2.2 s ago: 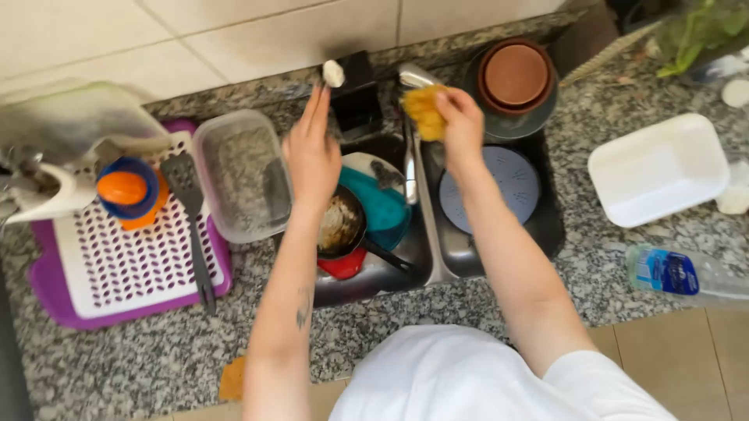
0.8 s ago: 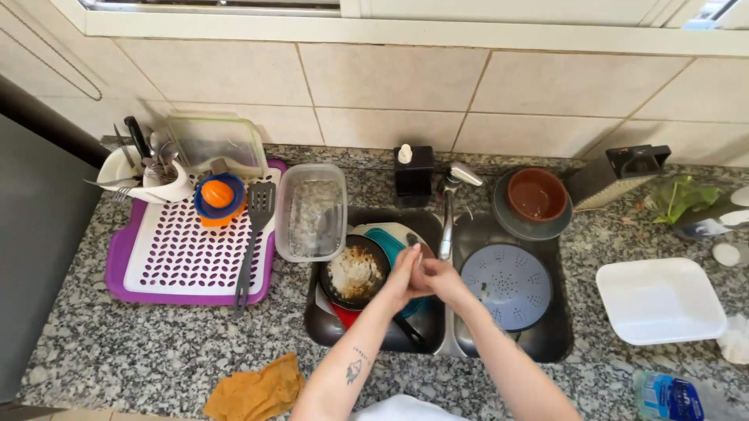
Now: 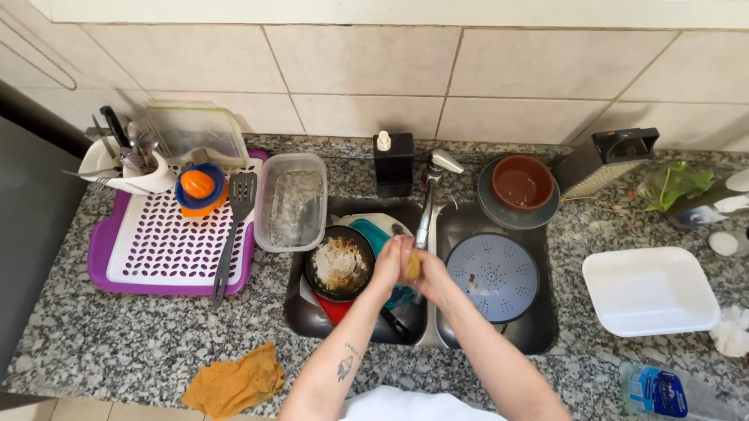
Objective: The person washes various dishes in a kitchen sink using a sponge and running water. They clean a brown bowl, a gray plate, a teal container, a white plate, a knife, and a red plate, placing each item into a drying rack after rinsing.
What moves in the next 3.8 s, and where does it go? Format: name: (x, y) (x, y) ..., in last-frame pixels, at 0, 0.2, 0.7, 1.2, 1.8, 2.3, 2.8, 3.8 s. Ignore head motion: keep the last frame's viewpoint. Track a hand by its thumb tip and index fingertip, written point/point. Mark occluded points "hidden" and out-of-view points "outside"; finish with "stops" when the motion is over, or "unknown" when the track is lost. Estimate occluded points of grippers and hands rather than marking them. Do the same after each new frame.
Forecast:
yellow sponge: (413, 265) hidden hidden hidden hidden hidden (431, 257) (397, 255)
small pinkish terracotta bowl: (401, 251) (398, 253) (392, 256) (390, 256) (395, 258) (426, 254) (410, 256) (404, 259)
left hand: (400, 234)/(407, 233) (408, 242)/(411, 226) (384, 253)/(383, 249) (391, 259)/(394, 250) (366, 248)/(376, 248) (438, 255)/(443, 246) (422, 258)/(403, 234) (390, 237)/(411, 248)
right hand: (393, 271)/(391, 267) (397, 244)/(397, 249) (423, 243)/(429, 236) (393, 252)/(395, 248) (419, 240)/(410, 244) (440, 243)/(430, 248) (434, 242)/(425, 241) (405, 260)/(407, 257)

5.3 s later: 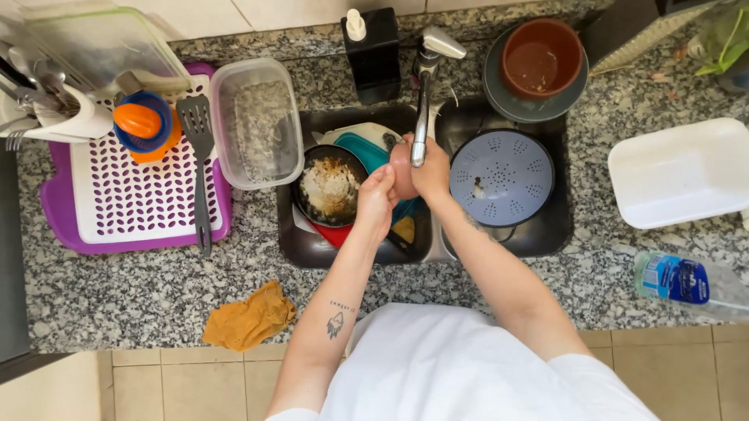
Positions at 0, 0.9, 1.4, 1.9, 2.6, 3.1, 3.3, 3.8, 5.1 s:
small pinkish terracotta bowl: (404, 170) (426, 188) (415, 197) (413, 178) (136, 188) (143, 119) (137, 115) stops
dark brown bowl: (542, 58) (542, 58) (542, 58) (542, 58) (542, 58) (542, 58) (542, 58) (535, 61) (339, 214)
left hand: (390, 170)/(395, 168) (412, 213)/(417, 210) (406, 215)/(392, 194) (427, 191)/(407, 156) (156, 179)/(104, 187) (170, 120)/(117, 104) (164, 122)/(114, 109) (338, 189)/(339, 177) (331, 233)/(304, 207)
right hand: (410, 140)/(407, 137) (439, 181)/(433, 160) (429, 181)/(431, 181) (439, 168)/(436, 169) (394, 178)/(398, 181) (395, 205)/(393, 203) (420, 176)/(423, 175) (521, 89)/(523, 82) (404, 229)/(398, 226)

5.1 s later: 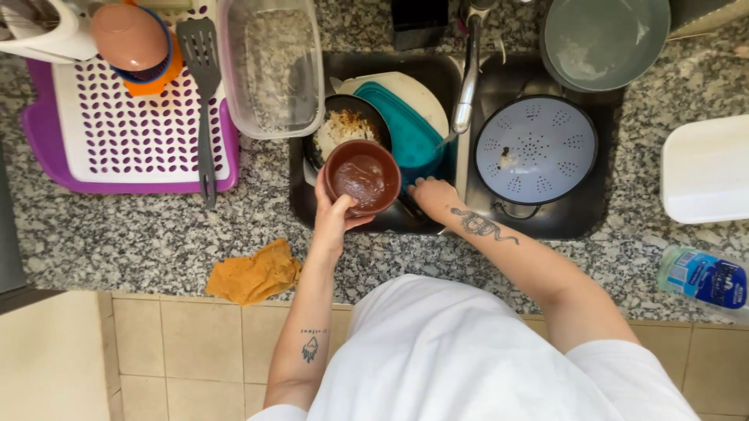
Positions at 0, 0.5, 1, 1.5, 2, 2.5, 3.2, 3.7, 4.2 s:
yellow sponge: hidden hidden (427, 124) (424, 146) (430, 116) (422, 125) (417, 158) hidden hidden
dark brown bowl: (362, 178) (363, 178) (426, 145) (416, 136) (423, 137) (427, 138) (412, 143) stops
gray steel wool scrubber: hidden hidden (417, 141) (416, 133) (419, 119) (408, 126) (410, 137) (395, 143) (408, 142)
left hand: (353, 199)/(324, 166) (356, 199)/(324, 164) (430, 169)/(398, 129) (415, 165)/(382, 118) (421, 166)/(387, 119) (426, 170)/(394, 121) (403, 171)/(383, 119) (391, 159)/(374, 109) (388, 129)/(375, 112)
right hand: (423, 198)/(417, 193) (418, 200)/(421, 199) (426, 159)/(432, 131) (426, 158)/(430, 149) (427, 143)/(431, 124) (415, 133)/(418, 116) (427, 171)/(420, 159) (412, 155)/(414, 140) (421, 153)/(423, 157)

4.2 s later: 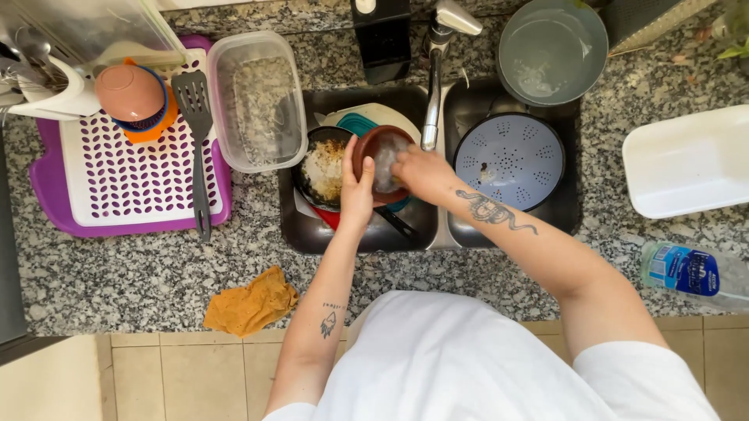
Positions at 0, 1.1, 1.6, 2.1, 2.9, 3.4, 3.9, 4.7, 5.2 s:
yellow sponge: hidden (399, 148) (379, 138) hidden hidden hidden hidden hidden (369, 217)
dark brown bowl: (385, 163) (400, 166) (386, 177) (393, 146) (419, 158) (396, 158) (409, 173) (388, 175) (445, 160)
gray steel wool scrubber: (387, 164) (384, 145) hidden hidden hidden hidden hidden hidden hidden
left hand: (365, 153)/(353, 139) (376, 157)/(363, 145) (366, 143)/(364, 140) (385, 144)/(367, 117) (384, 133)/(398, 144) (361, 143)/(373, 151) (379, 145)/(392, 154) (360, 141)/(367, 149) (449, 151)/(450, 122)
right hand: (400, 173)/(402, 176) (380, 153)/(394, 137) (376, 157)/(373, 157) (385, 123)/(373, 131) (458, 116)/(461, 115) (369, 180)/(360, 169) (434, 132)/(430, 125) (415, 140)/(404, 140) (471, 133)/(451, 141)

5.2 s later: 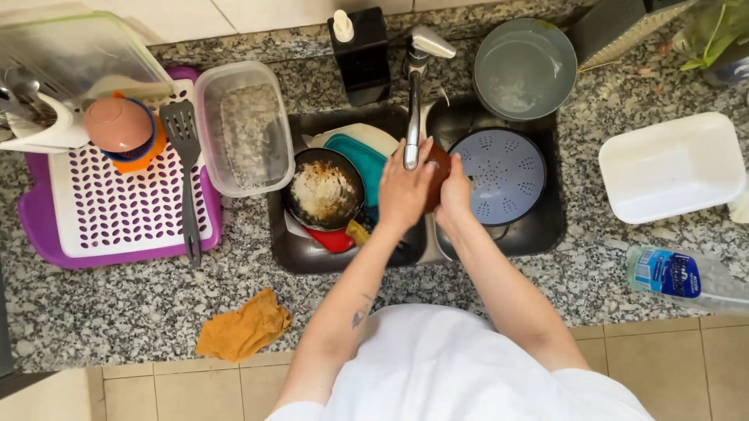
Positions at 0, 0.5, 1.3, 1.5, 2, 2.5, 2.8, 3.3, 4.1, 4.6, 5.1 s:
yellow sponge: (357, 232) (357, 232) (357, 232) (357, 232) (357, 232) (357, 232) (357, 232) (356, 233) (401, 167) (377, 158) (347, 147)
dark brown bowl: (429, 175) (390, 180) (405, 186) (418, 181) (388, 171) (342, 232) (136, 221) (64, 181) (77, 180) stops
left hand: (432, 167)/(431, 139) (349, 178)/(373, 183) (401, 206)/(385, 181) (404, 173)/(395, 170) (391, 210)/(382, 176) (306, 215)/(325, 212) (73, 237)/(107, 220) (20, 177)/(38, 180) (406, 157)/(406, 138) (424, 151)/(413, 162) (345, 167)/(329, 119)
right hand: (452, 150)/(435, 158) (415, 142)/(403, 152) (426, 182)/(422, 150) (443, 184)/(442, 146) (403, 177)/(412, 149) (388, 200)/(377, 202) (378, 214)/(375, 214) (345, 246)/(367, 220) (402, 178)/(406, 172) (417, 170)/(414, 171) (329, 183)/(339, 147)

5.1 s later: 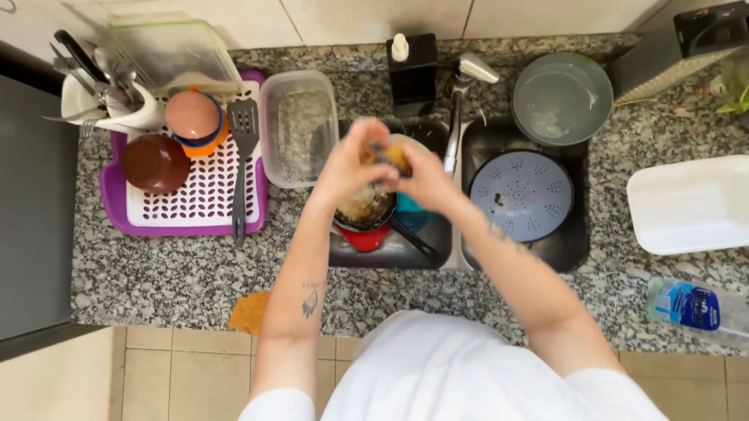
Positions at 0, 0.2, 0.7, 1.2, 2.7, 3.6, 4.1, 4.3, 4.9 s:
yellow sponge: (394, 159) (428, 93) (422, 66) (597, 147) (401, 174) (417, 167) (413, 162) (398, 210) (405, 205)
gray deep plate: (562, 99) (562, 99) (562, 99) (558, 102) (426, 207) (408, 192) (410, 191) (401, 177) (390, 176)
gray steel wool scrubber: (377, 154) (411, 92) (406, 73) hidden hidden hidden hidden hidden hidden
left hand: (394, 176)/(387, 133) (367, 88)/(381, 54) (387, 62)/(399, 44) (457, 185)/(466, 173) (409, 219)/(380, 183) (392, 213)/(366, 161) (390, 214)/(371, 155) (381, 205)/(355, 151) (379, 197)/(360, 141)
right hand: (379, 189)/(391, 158) (408, 100)/(426, 112) (409, 57)/(421, 77) (579, 130)/(597, 140) (392, 182)/(409, 165) (414, 174)/(412, 162) (409, 175)/(409, 158) (392, 217)/(391, 204) (407, 214)/(404, 205)

